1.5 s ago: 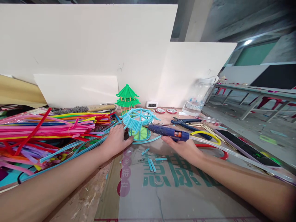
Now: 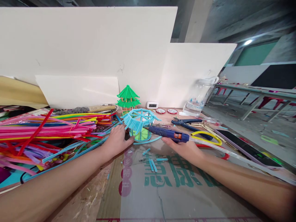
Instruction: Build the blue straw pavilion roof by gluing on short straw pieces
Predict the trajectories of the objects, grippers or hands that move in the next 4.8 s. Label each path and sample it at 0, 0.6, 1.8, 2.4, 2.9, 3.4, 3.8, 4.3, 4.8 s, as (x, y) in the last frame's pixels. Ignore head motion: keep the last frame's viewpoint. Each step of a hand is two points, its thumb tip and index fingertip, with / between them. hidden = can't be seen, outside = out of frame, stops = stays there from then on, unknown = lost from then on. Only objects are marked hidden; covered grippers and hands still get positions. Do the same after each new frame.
dark blue hot glue gun: (168, 133) (177, 104) (161, 113) stops
short blue straw piece: hidden (176, 142) (176, 142) (165, 140) (152, 137) (158, 128) (154, 133) (149, 139) (145, 144)
left hand: (133, 136)/(131, 131) (133, 136)/(131, 132) (133, 136)/(130, 132) (133, 136)/(130, 132) (133, 136)/(129, 133) (134, 137)/(129, 134) (133, 137)/(129, 134) (134, 136)/(130, 133) (140, 150)/(141, 142)
right hand: (162, 137)/(162, 133) (173, 106)/(170, 114) (171, 119)/(170, 120) (179, 143)/(178, 146) (155, 137)/(149, 132) (158, 130)/(156, 131) (153, 132)/(155, 139) (150, 136)/(152, 144) (147, 147)/(150, 152)

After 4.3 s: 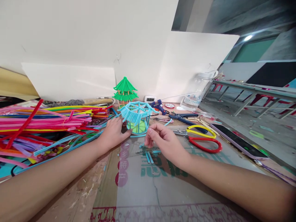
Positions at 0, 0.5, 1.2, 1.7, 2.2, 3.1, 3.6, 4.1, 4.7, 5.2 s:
short blue straw piece: (147, 132) (142, 137) (142, 139) (146, 129) (150, 119) (149, 121) (147, 124) (144, 126) (146, 125) hidden
left hand: (131, 130)/(127, 126) (137, 143)/(138, 135) (138, 142)/(138, 139) (132, 137)/(128, 140) (131, 129)/(125, 130) (134, 131)/(129, 128) (134, 131)/(131, 127) (134, 132)/(131, 128) (134, 132)/(132, 126) (132, 133)/(133, 126)
right hand: (147, 129)/(149, 137) (144, 140)/(147, 145) (142, 141)/(144, 146) (146, 136)/(147, 140) (151, 122)/(154, 129) (150, 122)/(152, 130) (147, 124)/(150, 132) (145, 127)/(148, 134) (149, 124)/(150, 132) (150, 131)/(146, 125)

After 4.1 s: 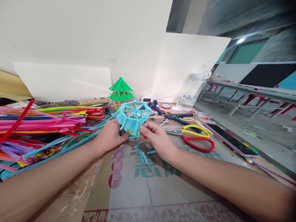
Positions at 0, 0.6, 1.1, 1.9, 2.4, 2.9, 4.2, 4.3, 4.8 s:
left hand: (129, 132)/(126, 128) (129, 132)/(127, 127) (127, 134)/(128, 127) (128, 132)/(127, 125) (127, 132)/(127, 122) (127, 132)/(127, 122) (127, 132)/(127, 122) (127, 131)/(127, 123) (127, 131)/(124, 125)
right hand: (139, 127)/(143, 134) (143, 124)/(144, 132) (144, 131)/(140, 125) (150, 124)/(146, 122) (146, 130)/(143, 130) (149, 125)/(144, 118) (140, 129)/(138, 122) (141, 129)/(138, 122) (145, 123)/(148, 122)

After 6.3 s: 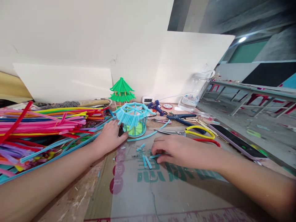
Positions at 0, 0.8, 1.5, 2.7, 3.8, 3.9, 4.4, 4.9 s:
dark blue hot glue gun: (156, 107) (156, 106) (175, 94) (167, 124) (168, 123) stops
right hand: (158, 161)/(156, 159) (154, 113)/(155, 109) (171, 101)/(168, 105) (159, 129)/(158, 125) (159, 129)/(163, 128) (159, 129)/(161, 126) (160, 129)/(163, 126) (160, 128)/(163, 128)

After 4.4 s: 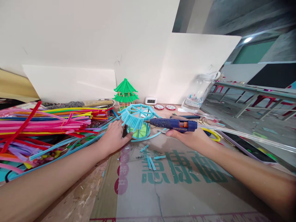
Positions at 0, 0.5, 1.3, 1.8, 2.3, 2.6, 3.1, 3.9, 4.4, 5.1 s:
right hand: (165, 130)/(168, 127) (165, 129)/(168, 129) (164, 130)/(171, 131) (167, 129)/(167, 132) (165, 130)/(166, 132) (166, 132)/(168, 134) (165, 132)/(167, 130) (164, 129)/(166, 128) stops

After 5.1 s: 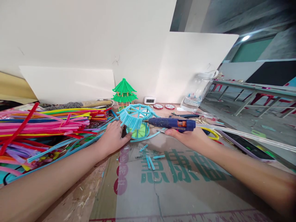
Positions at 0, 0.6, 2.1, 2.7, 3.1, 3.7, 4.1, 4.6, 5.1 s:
dark blue hot glue gun: (172, 123) (172, 123) (186, 101) (159, 104) (159, 107) stops
short blue straw piece: (159, 157) (159, 157) (159, 157) (159, 157) (159, 157) (159, 157) (156, 159) (149, 160) (133, 153)
right hand: (164, 129)/(163, 126) (164, 128)/(164, 126) (181, 104)/(172, 114) (156, 109)/(159, 109) (157, 113)/(159, 112) (172, 121)/(171, 121) (161, 157)/(160, 159) (154, 159)/(153, 158) (138, 149)/(139, 152)

